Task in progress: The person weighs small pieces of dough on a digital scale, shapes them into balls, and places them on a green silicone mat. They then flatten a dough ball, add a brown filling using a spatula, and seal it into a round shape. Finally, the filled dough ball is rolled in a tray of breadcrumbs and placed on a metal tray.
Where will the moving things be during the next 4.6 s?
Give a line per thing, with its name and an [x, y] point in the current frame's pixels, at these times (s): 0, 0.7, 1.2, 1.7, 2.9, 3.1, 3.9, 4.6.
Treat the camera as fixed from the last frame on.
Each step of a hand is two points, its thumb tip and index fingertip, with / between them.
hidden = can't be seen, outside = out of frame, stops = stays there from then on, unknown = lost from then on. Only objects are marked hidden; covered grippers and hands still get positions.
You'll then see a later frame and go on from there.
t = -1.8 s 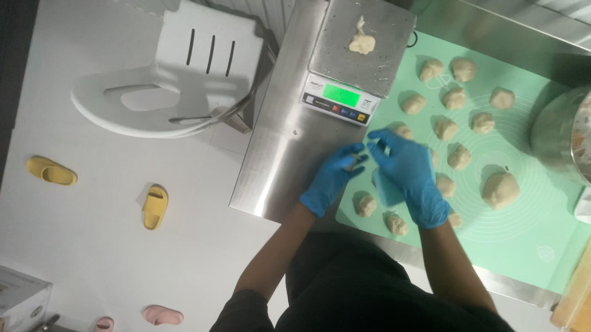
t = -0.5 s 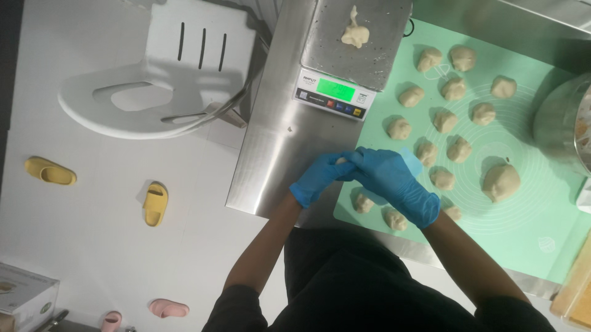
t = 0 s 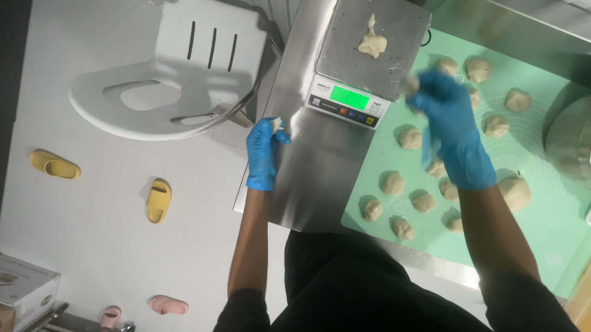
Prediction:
blue plastic dough scraper: [428, 148] [400, 188] [429, 205] [442, 251] [557, 310] [560, 275] [511, 188] [515, 195]
large dough lump: [514, 194] [514, 194] [514, 194] [514, 194] [514, 194] [514, 194] [492, 205] [508, 190]
small knobbly dough piece: [372, 43] [372, 43] [372, 43] [372, 43] [490, 245] [485, 244] stops
tiny dough scrap: [277, 124] [348, 141] [375, 171] hidden hidden hidden hidden hidden
left hand: [267, 121]/[282, 120] [345, 148]/[351, 131] [372, 167]/[383, 163] [330, 86]/[334, 75] [489, 248]/[490, 238] [503, 230]/[493, 224] [487, 211]/[488, 201] [470, 178]/[467, 176]
right hand: [413, 98]/[412, 80] [368, 156]/[375, 130] [386, 180]/[380, 170] [431, 204]/[414, 194] [565, 312]/[560, 293] [562, 279]/[566, 269] [513, 195]/[521, 193] [521, 202]/[524, 197]

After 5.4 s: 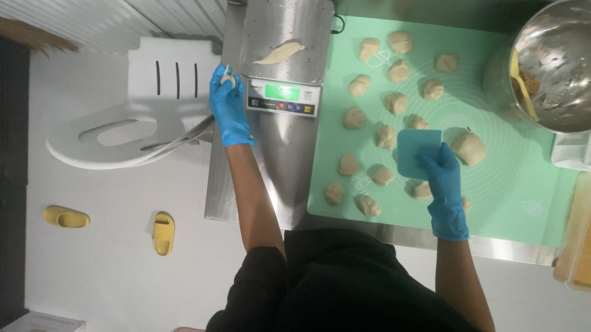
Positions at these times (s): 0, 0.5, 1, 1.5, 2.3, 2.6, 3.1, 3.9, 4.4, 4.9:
blue plastic dough scraper: [418, 153] [374, 141] [384, 128] [307, 57] [305, 23] [300, 179] [316, 184] [350, 106] [355, 138] [319, 178]
tiny dough scrap: [228, 80] hidden hidden hidden [198, 103] [236, 121] [300, 153] [319, 55] [332, 92] hidden
left hand: [236, 80]/[227, 64] [285, 55]/[266, 37] [225, 98]/[221, 87] [281, 69]/[280, 43] [209, 110]/[192, 96] [275, 143]/[276, 136] [295, 152]/[304, 148] [236, 125]/[244, 117] [282, 50]/[277, 26] [305, 141]/[313, 133]
right hand: [423, 157]/[425, 149] [381, 148]/[382, 138] [385, 140]/[398, 114] [318, 73]/[321, 26] [323, 32]/[320, 14] [289, 153]/[285, 134] [296, 159]/[291, 149] [323, 58]/[320, 51] [338, 86]/[333, 85] [304, 146]/[305, 132]

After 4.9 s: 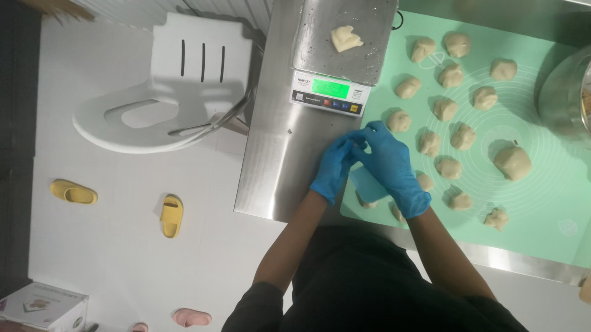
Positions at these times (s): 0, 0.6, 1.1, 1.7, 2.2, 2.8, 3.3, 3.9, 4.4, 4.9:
blue plastic dough scraper: [369, 184] [381, 151] [362, 46] [371, 60] [368, 184] [434, 114] [478, 148] [550, 224] outside [558, 195]
large dough lump: [513, 163] [513, 163] [513, 163] [513, 163] [513, 163] [513, 163] [513, 163] [513, 163] [513, 163] [493, 165]
small folded dough piece: [345, 39] [345, 39] [339, 46] [343, 46] [343, 46] [343, 46] [343, 46] [346, 51] [492, 179] [491, 182]
tiny dough scrap: hidden hidden hidden [293, 102] [329, 151] [287, 96] hidden hidden hidden hidden
left hand: [350, 143]/[358, 136] [364, 134]/[365, 129] [334, 53]/[333, 41] [287, 101]/[295, 98] [327, 157]/[334, 144] [271, 88]/[290, 90] [335, 46]/[336, 23] [351, 56]/[345, 45] [501, 174]/[493, 166] [492, 162]/[494, 148]
right hand: [355, 150]/[357, 136] [391, 158]/[391, 144] [374, 59]/[380, 12] [384, 73]/[390, 47] [383, 172]/[373, 166] [444, 122]/[437, 103] [490, 157]/[493, 142] [561, 236]/[568, 222] outside [565, 206]/[565, 199]

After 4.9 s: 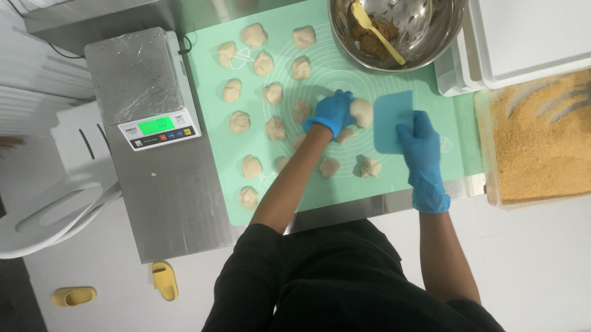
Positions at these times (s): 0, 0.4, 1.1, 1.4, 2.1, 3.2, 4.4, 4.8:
blue plastic dough scraper: [393, 122] [463, 147] [409, 134] [406, 114] [408, 152] [450, 167] [424, 153] [404, 148]
large dough lump: [361, 113] [423, 134] [396, 135] [395, 135] [413, 139] stops
left hand: [351, 112]/[349, 99] [418, 135]/[410, 126] [398, 130]/[394, 127] [394, 133]/[392, 129] [126, 74]/[121, 82] [338, 153]/[345, 146] [395, 148]/[392, 147] [348, 133]/[348, 134]
right hand: [402, 130]/[403, 122] [467, 152]/[471, 145] [411, 138]/[415, 133] [404, 125]/[411, 118] [412, 155]/[419, 156] [453, 173]/[457, 172] [432, 157]/[434, 156] [412, 150]/[413, 150]

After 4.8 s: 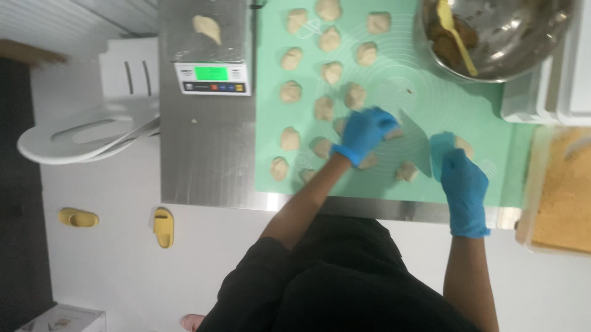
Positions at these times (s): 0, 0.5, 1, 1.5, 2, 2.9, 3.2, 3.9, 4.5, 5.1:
blue plastic dough scraper: [442, 155] [436, 162] [432, 160] [434, 157] [435, 162] [455, 176] [475, 189] [466, 152] [469, 129] [454, 175]
large dough lump: [462, 148] [462, 148] [462, 148] [462, 148] [462, 148] [462, 148] [462, 148] [446, 142] [452, 145] [458, 148]
small tapered dough piece: [207, 28] [207, 28] [207, 28] [207, 28] [207, 28] [358, 78] [389, 98] stops
small oblong dough piece: hidden hidden hidden hidden hidden hidden hidden hidden [437, 149] [216, 30]
tiny dough scrap: hidden hidden [178, 107] [153, 106] hidden hidden hidden hidden hidden hidden
left hand: [390, 124]/[389, 126] [192, 39]/[188, 40] [183, 106]/[177, 96] [151, 106]/[146, 97] [163, 40]/[158, 33] [347, 75]/[353, 73] [385, 76]/[393, 67] [445, 135]/[452, 123] [445, 144]/[446, 134] [200, 21]/[203, 30]
right hand: [450, 158]/[451, 159] [440, 165]/[445, 167] [434, 165]/[440, 165] [437, 163]/[444, 163] [436, 166]/[444, 167] [458, 181]/[464, 184] [479, 195]/[483, 195] [468, 155]/[471, 155] [471, 136]/[478, 134] [457, 177]/[463, 180]

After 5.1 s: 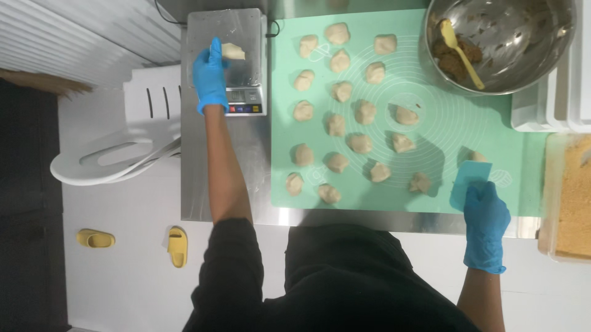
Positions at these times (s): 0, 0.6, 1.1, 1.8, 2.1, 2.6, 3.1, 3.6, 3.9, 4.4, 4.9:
blue plastic dough scraper: [469, 184] [500, 195] [506, 199] [435, 155] [451, 179] [498, 190] [489, 157] [482, 152] [475, 184] [491, 193] [543, 224]
small oblong dough piece: [232, 52] [217, 54] [217, 54] [217, 54] [248, 47] [446, 116] stops
small narrow dough piece: hidden hidden hidden hidden hidden hidden hidden [470, 156] [277, 68] [228, 52] [228, 52]
left hand: [220, 45]/[222, 53] [440, 169]/[442, 166] [455, 179]/[446, 176] [198, 64]/[184, 65] [252, 48]/[244, 49] [448, 121]/[439, 94] [468, 148]/[466, 144] [454, 158]/[444, 157] [261, 70]/[260, 83] [299, 80]/[304, 68] [480, 137]/[494, 137]
right hand: [472, 186]/[478, 189] [502, 201]/[507, 199] [507, 203]/[511, 205] [437, 164]/[444, 157] [453, 185]/[458, 186] [500, 198]/[504, 198] [493, 162]/[494, 161] [486, 157]/[493, 155] [477, 188]/[481, 188] [493, 196]/[499, 198] [539, 231]/[544, 225]

